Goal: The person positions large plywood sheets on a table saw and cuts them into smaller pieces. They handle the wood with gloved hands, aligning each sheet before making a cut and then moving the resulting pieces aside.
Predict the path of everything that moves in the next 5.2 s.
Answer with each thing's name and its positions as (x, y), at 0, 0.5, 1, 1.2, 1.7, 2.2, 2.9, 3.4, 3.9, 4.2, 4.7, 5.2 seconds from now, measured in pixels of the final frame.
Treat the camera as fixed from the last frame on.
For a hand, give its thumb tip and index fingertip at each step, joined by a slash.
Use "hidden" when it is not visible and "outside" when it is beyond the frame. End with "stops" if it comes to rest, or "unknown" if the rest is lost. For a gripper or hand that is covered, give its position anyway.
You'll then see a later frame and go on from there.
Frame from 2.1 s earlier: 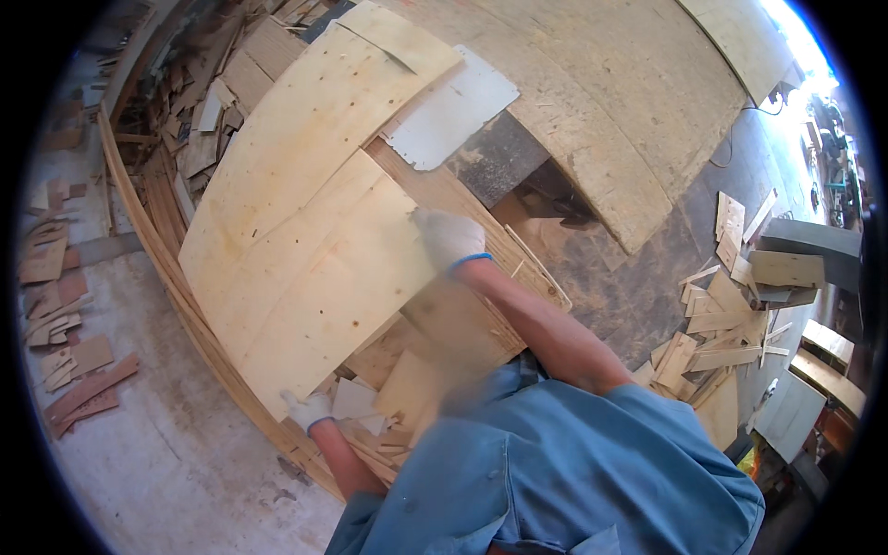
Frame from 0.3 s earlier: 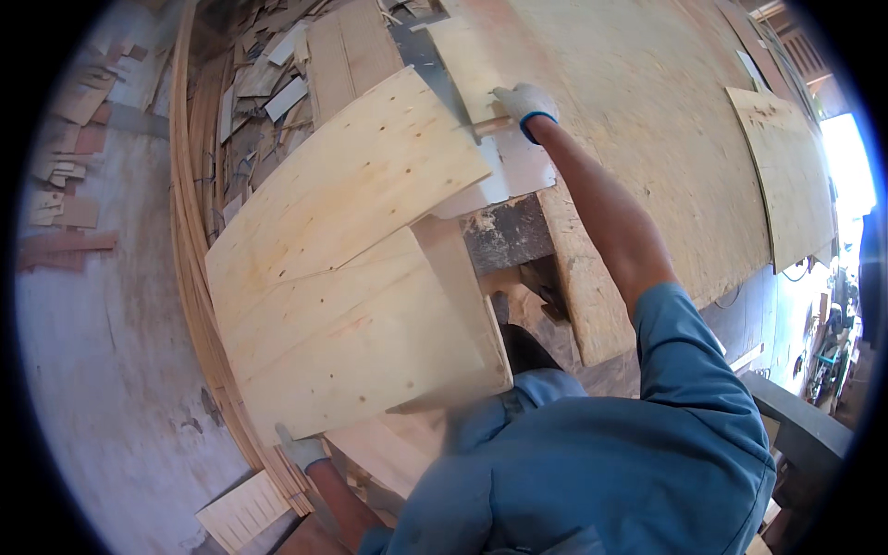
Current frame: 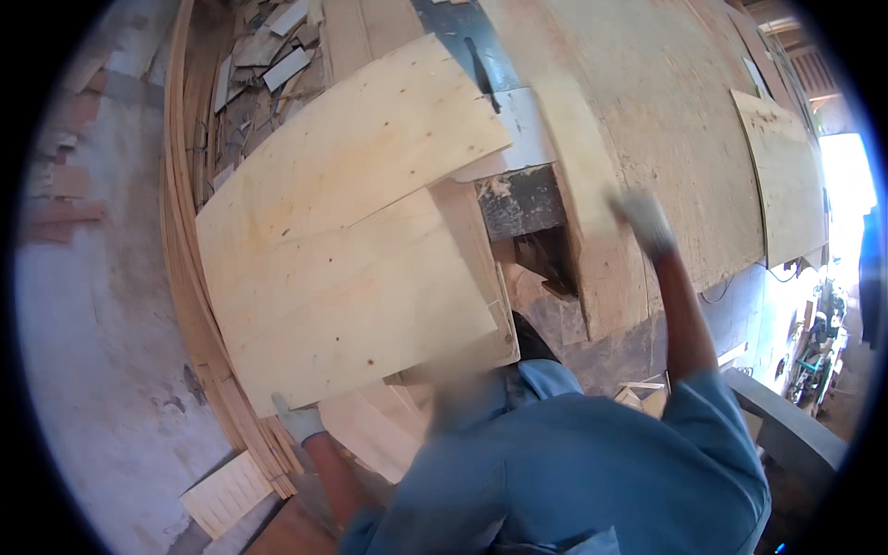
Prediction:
large notched plywood sheet: (347, 233) (351, 232) (336, 283) (366, 310) (399, 343) (401, 341) (493, 367) (570, 309) (597, 284) (600, 243) (593, 241) (593, 237)
left hand: (275, 395)/(276, 385) (294, 381)/(297, 371) (315, 407)/(314, 394) (354, 445)/(355, 430) (400, 478)/(401, 461) (341, 457)/(350, 443) (382, 451)/(393, 445) (439, 418)/(450, 419) (483, 415)/(492, 414) (476, 362)/(475, 352) (481, 371)/(479, 363) (480, 370)/(480, 364)
right hand: (607, 206)/(613, 225) (552, 288)/(553, 297) (494, 283)/(508, 289) (519, 314)/(529, 319) (550, 334)/(555, 336) (551, 334)/(555, 333) (654, 381)/(647, 391) (703, 332)/(694, 345) (724, 303)/(717, 320) (716, 279)/(708, 292) (716, 274)/(709, 288) (716, 270)/(708, 288)

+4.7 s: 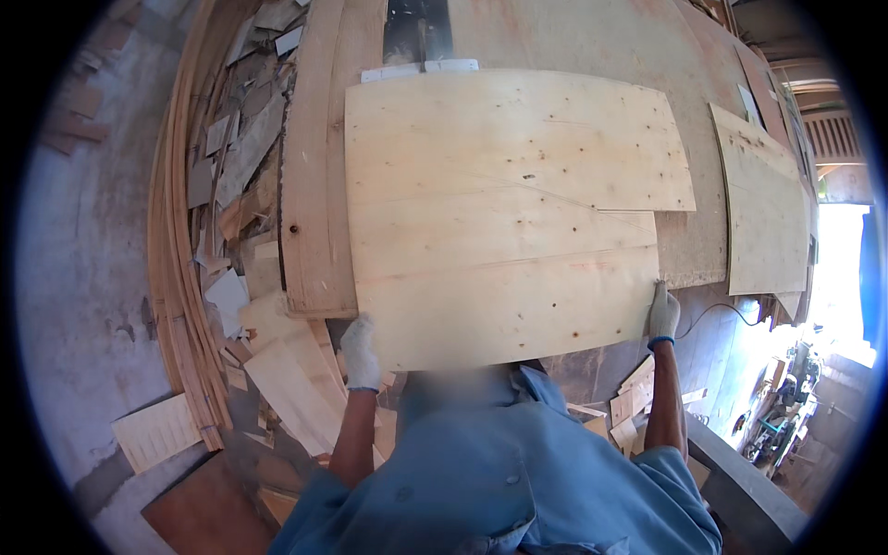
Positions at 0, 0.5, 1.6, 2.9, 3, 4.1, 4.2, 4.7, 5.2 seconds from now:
large notched plywood sheet: (509, 215) (509, 211) (505, 191) (502, 187) (500, 180) (497, 138) (497, 133) (489, 126) (490, 123)
left hand: (368, 323)/(371, 318) (365, 321)/(372, 319) (359, 299)/(364, 297) (350, 298)/(358, 295) (350, 290)/(358, 287) (348, 218)/(364, 229) (347, 214)/(365, 223) (351, 205)/(360, 214) (348, 199)/(360, 209)
right hand: (659, 283)/(651, 299) (659, 278)/(650, 298) (661, 262)/(652, 283) (659, 265)/(647, 285) (658, 257)/(647, 277) (654, 208)/(646, 226) (654, 204)/(645, 223) (651, 197)/(637, 215) (650, 192)/(640, 214)

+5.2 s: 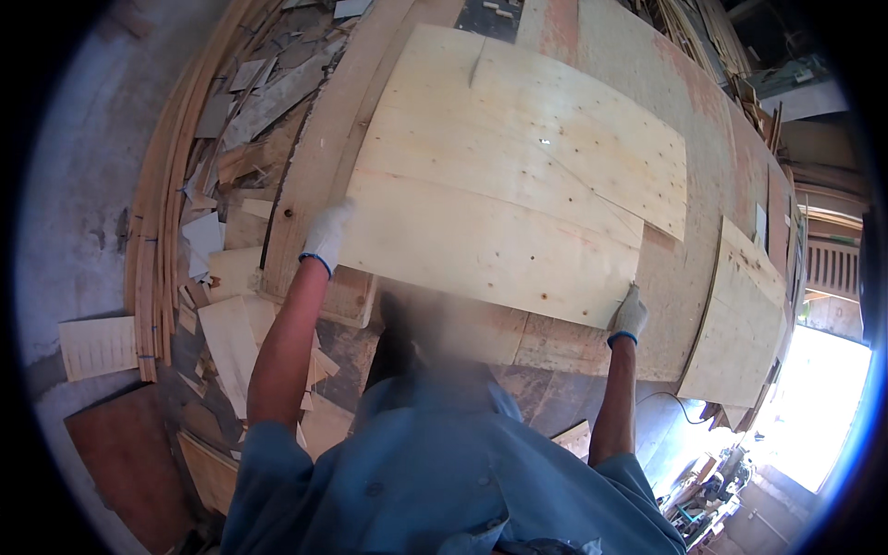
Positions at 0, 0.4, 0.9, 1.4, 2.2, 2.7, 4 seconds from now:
large notched plywood sheet: (511, 172) (514, 162) (516, 150) (520, 145) (521, 142) (515, 169) (457, 351)
left hand: (351, 199)/(358, 211) (354, 183)/(358, 198) (356, 168)/(362, 182) (360, 158)/(361, 174) (362, 154)/(359, 167) (354, 180)/(357, 190) (317, 410)/(322, 409)
right hand: (636, 284)/(619, 299) (637, 272)/(622, 288) (638, 261)/(623, 276) (638, 255)/(625, 270) (638, 251)/(623, 266) (639, 270)/(626, 286) (561, 460)/(559, 457)

